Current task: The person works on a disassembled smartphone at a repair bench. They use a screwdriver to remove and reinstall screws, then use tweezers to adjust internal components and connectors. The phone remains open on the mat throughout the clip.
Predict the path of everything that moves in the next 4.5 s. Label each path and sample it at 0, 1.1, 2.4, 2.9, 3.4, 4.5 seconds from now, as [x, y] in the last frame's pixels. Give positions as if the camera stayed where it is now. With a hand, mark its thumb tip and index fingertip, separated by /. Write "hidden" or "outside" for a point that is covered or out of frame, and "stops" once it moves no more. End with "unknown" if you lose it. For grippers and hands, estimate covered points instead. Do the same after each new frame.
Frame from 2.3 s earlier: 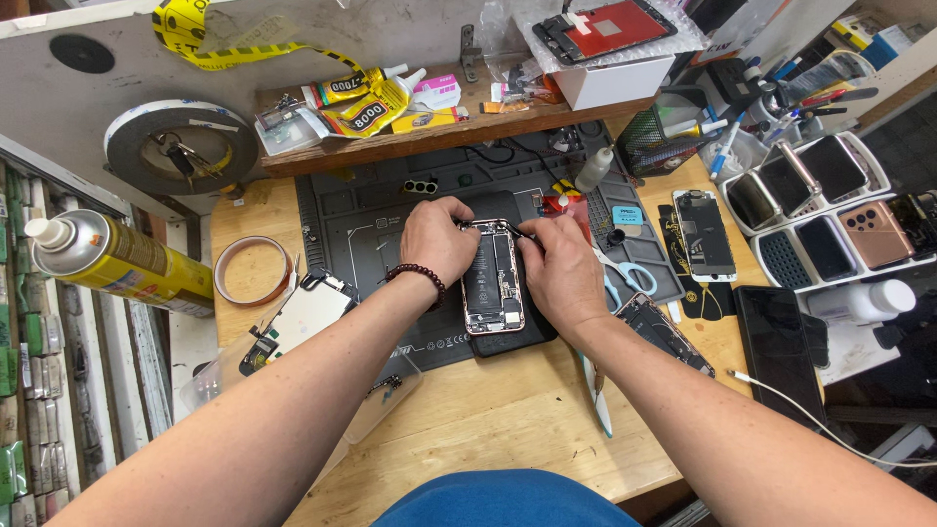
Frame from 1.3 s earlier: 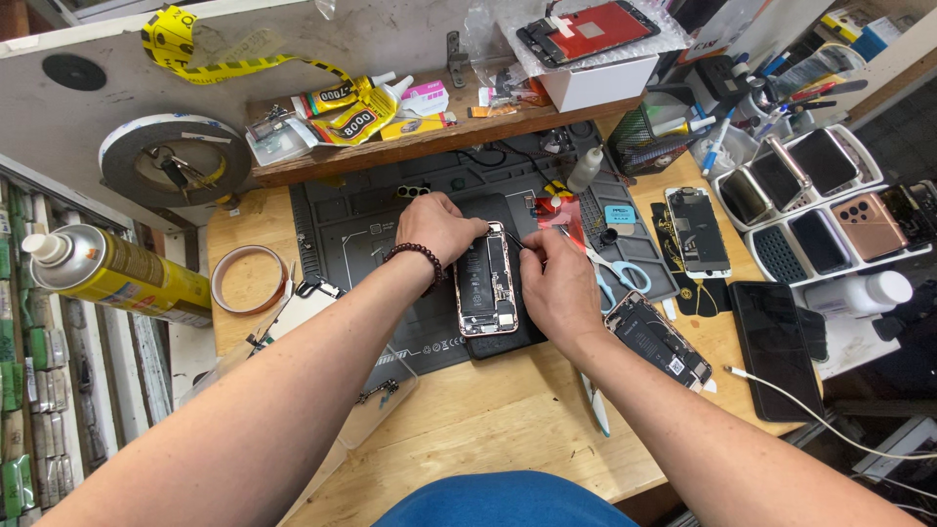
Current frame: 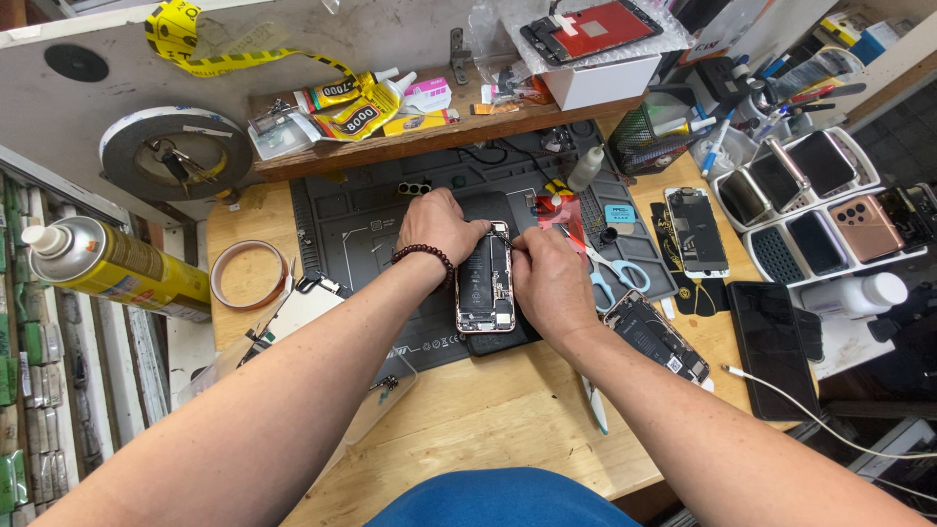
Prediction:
black tweezers: [524, 250] [524, 250] [531, 246] [547, 245] hidden hidden
left hand: [488, 228]/[456, 223] [491, 228]/[456, 215] [490, 227]/[457, 216] [466, 262]/[441, 243] [485, 265]/[434, 213] [490, 266]/[445, 206]
right hand: [515, 253]/[519, 249] [517, 252]/[520, 249] [525, 244]/[531, 237] [540, 245]/[547, 240] [513, 253]/[519, 249] [516, 277]/[519, 252]

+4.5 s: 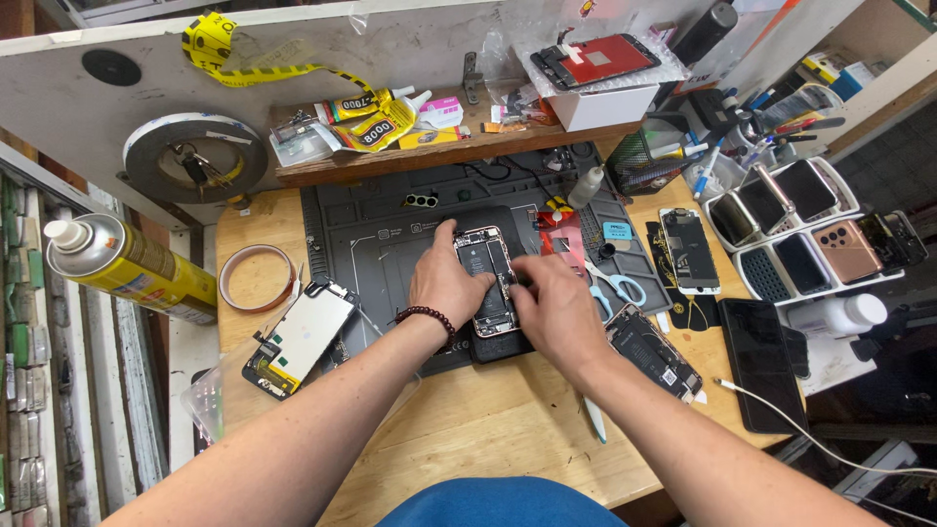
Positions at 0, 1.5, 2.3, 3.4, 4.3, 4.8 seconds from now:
black tweezers: hidden hidden hidden hidden [552, 279] [533, 310]
left hand: [490, 278]/[448, 219] [504, 344]/[496, 262] [502, 337]/[476, 253] [498, 334]/[471, 250] [508, 338]/[489, 265] [507, 337]/[489, 262]
right hand: [515, 289]/[519, 265] [522, 307]/[514, 287] [512, 293]/[513, 277] [505, 276]/[506, 275] [541, 290]/[540, 273] [520, 319]/[522, 299]

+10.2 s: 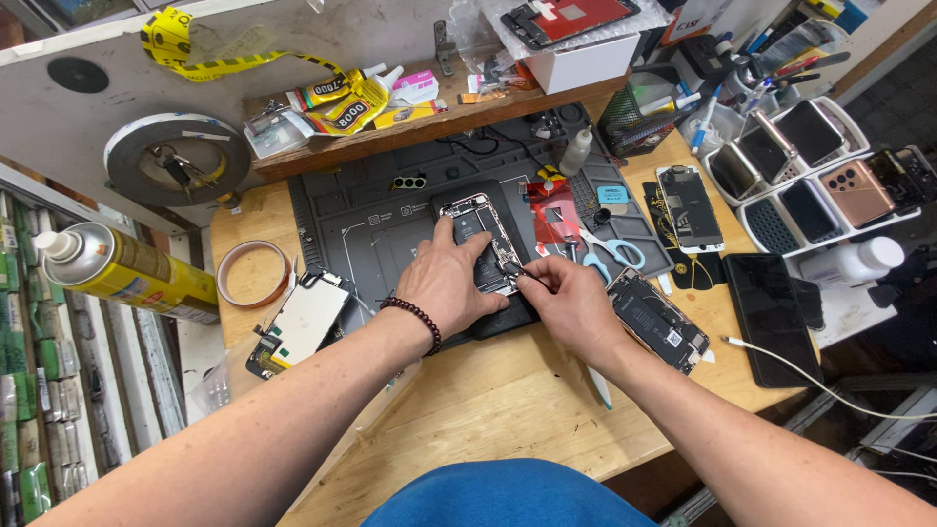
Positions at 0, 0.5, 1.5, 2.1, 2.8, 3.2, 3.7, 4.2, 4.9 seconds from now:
left hand: [501, 310]/[488, 237] [501, 312]/[486, 239] [503, 311]/[487, 238] [504, 312]/[484, 236] [502, 311]/[484, 239] [503, 309]/[484, 244] [503, 308]/[484, 243] [505, 307]/[485, 242] [506, 310]/[479, 218]
right hand: [520, 280]/[523, 278] [530, 275]/[537, 273] [524, 282]/[532, 275] [521, 281]/[529, 275] [521, 286]/[525, 275] [516, 282]/[527, 281] [516, 286]/[528, 279] [517, 288]/[525, 279] [532, 281]/[545, 274]

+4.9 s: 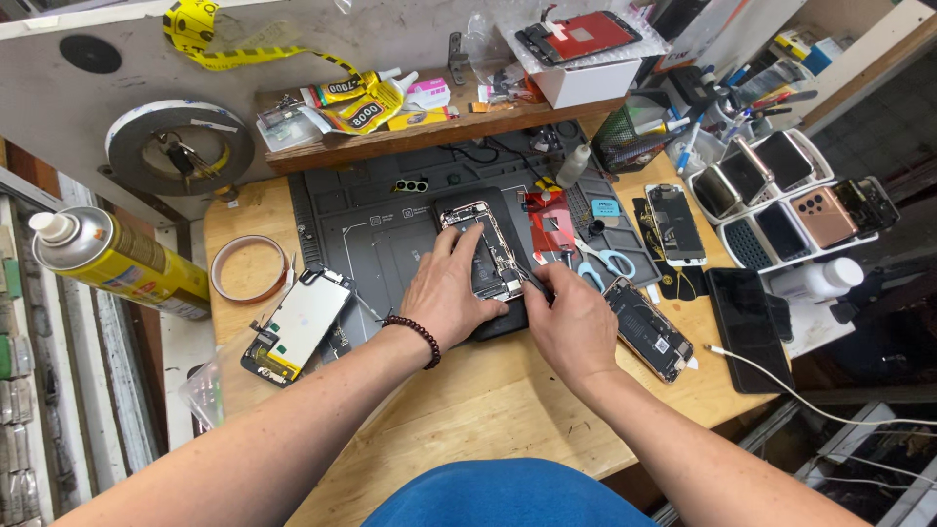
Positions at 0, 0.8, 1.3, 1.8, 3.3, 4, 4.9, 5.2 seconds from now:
left hand: [500, 315]/[477, 224] [471, 269]/[471, 231] [482, 274]/[488, 263] [485, 270]/[476, 250] [479, 260]/[470, 258] [475, 258]/[470, 251] [465, 242]/[437, 210] [464, 243]/[438, 211]
right hand: [526, 287]/[538, 282] [489, 282]/[498, 269] [499, 280]/[503, 266] [500, 269]/[500, 262] [491, 260]/[505, 255] [499, 263]/[509, 254] [514, 271]/[492, 245] [516, 271]/[491, 247]

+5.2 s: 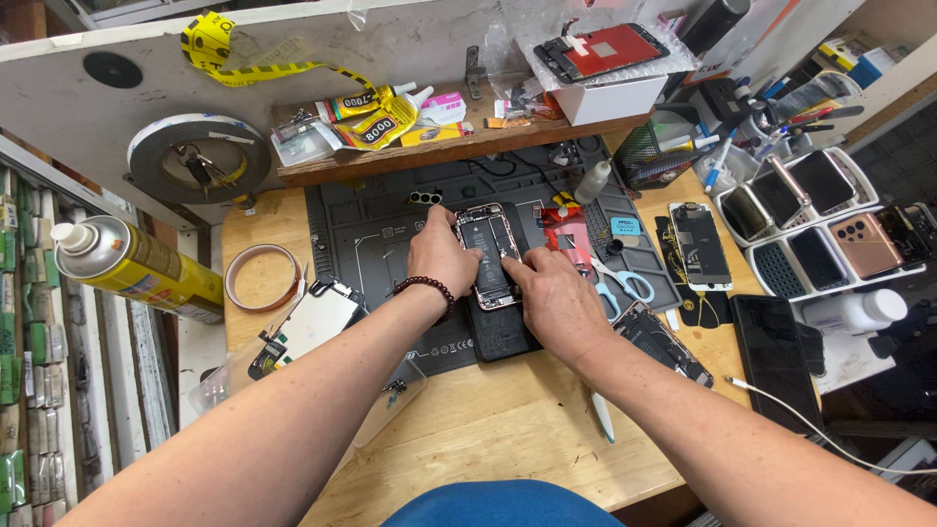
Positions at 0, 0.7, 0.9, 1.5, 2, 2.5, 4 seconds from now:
open smartphone chassis with exposed battery: [489, 256] [491, 256] [490, 256] [491, 257] [488, 257] [485, 255] [470, 257]
left hand: [478, 256]/[454, 222] [480, 256]/[452, 223] [480, 256]/[452, 223] [487, 257]/[448, 220] [486, 260]/[448, 211] [495, 272]/[465, 243] [483, 273]/[452, 248]
right hand: [530, 287]/[505, 261] [529, 281]/[512, 260] [533, 289]/[507, 263] [515, 268]/[522, 249] [515, 270]/[516, 248] [514, 277]/[514, 254] [500, 278]/[501, 256]

